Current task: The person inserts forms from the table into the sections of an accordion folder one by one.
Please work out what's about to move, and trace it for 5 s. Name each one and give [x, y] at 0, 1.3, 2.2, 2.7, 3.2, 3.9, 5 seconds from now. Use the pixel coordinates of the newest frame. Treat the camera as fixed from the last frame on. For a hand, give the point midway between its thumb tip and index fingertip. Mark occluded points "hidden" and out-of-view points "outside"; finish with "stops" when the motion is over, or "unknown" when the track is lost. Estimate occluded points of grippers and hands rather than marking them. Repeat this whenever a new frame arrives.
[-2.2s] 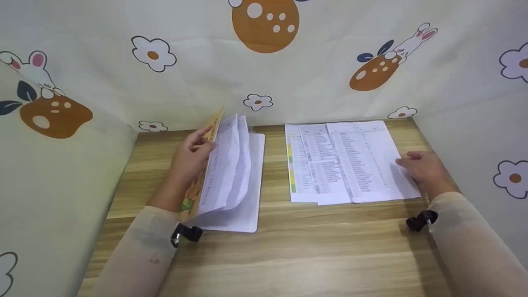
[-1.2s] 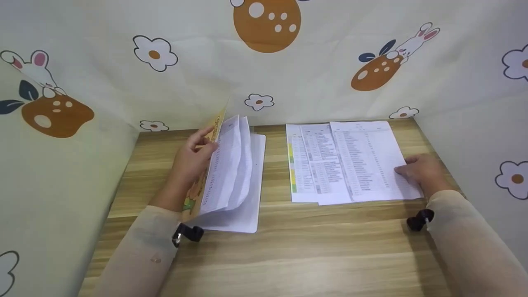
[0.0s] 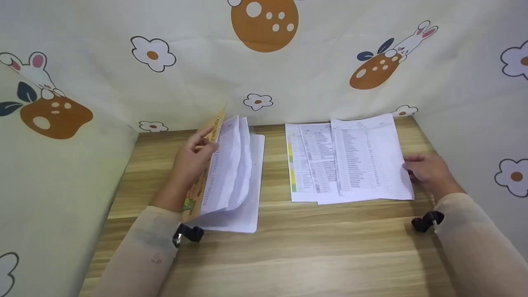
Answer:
white printed form: [371, 159] [362, 153] [321, 159] [299, 157] [288, 158] [279, 158] [281, 163]
right hand: [400, 165] [391, 162] [352, 164] [332, 163] [322, 164] [313, 166] [313, 169]

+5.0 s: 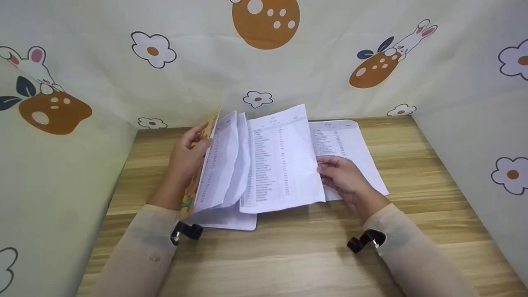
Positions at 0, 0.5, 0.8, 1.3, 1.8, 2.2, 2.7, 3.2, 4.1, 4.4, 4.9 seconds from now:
white printed form: [280, 160] [267, 159] [261, 161] [258, 161] [263, 165] [260, 165] [256, 166] [252, 167] stops
right hand: [312, 167] [301, 166] [292, 168] [287, 170] [294, 171] [287, 170] [269, 166] [256, 170] [261, 169] [299, 161] [358, 155]

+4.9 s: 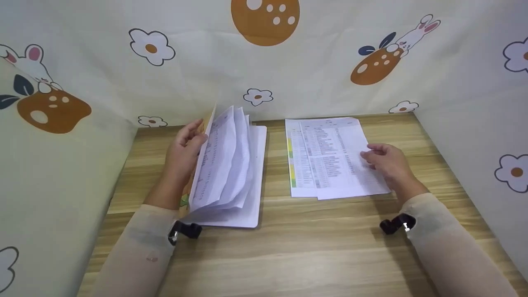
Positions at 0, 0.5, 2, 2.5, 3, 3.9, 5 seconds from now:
white printed form: [342, 158] [342, 158] [345, 160] [347, 160] [346, 161] [327, 155] [304, 164]
right hand: [359, 153] [369, 156] [374, 162] [378, 164] [376, 167] [359, 166] [335, 167]

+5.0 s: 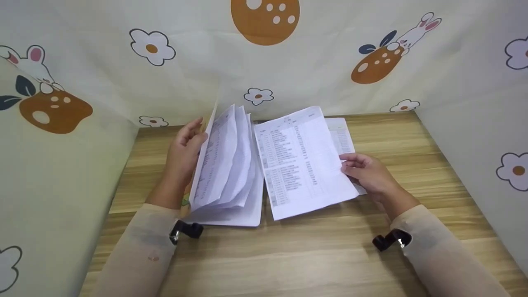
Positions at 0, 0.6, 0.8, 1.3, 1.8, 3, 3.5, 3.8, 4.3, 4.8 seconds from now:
white printed form: [304, 163] [298, 166] [291, 165] [290, 165] [296, 164] [271, 166] [266, 166] [262, 167] [259, 169] [257, 169]
right hand: [336, 166] [328, 167] [323, 167] [322, 167] [326, 165] [301, 174] [284, 173] [272, 174] [260, 173] [254, 173]

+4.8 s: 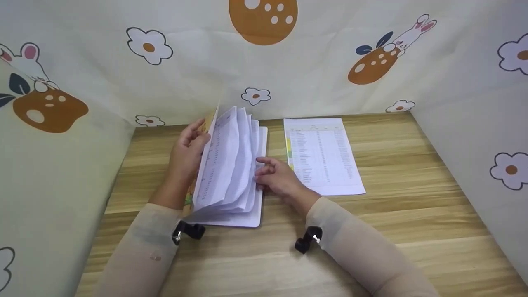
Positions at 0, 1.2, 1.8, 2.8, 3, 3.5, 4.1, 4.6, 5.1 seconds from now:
form with yellow and green edge: [322, 155] [322, 155] [322, 155] [324, 157] [323, 156] [316, 156] [318, 155] [315, 164] [316, 189]
right hand: [252, 172] [326, 149] [343, 154] [344, 160] [343, 161] [343, 159] [341, 163] stops

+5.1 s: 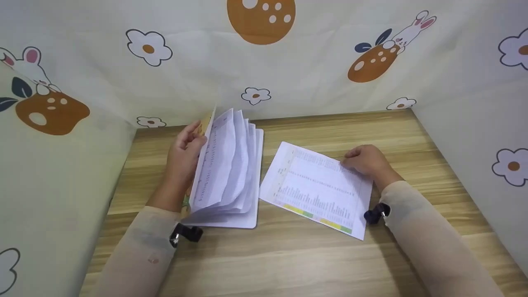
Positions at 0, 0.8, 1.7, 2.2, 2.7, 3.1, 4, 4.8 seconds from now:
form with yellow and green edge: [317, 188] [316, 182] [313, 165] [312, 160] [310, 150] [309, 148] [300, 152] [287, 161]
right hand: [341, 164] [342, 170] [344, 165] [345, 165] [344, 162] [341, 160] [333, 161] [317, 168]

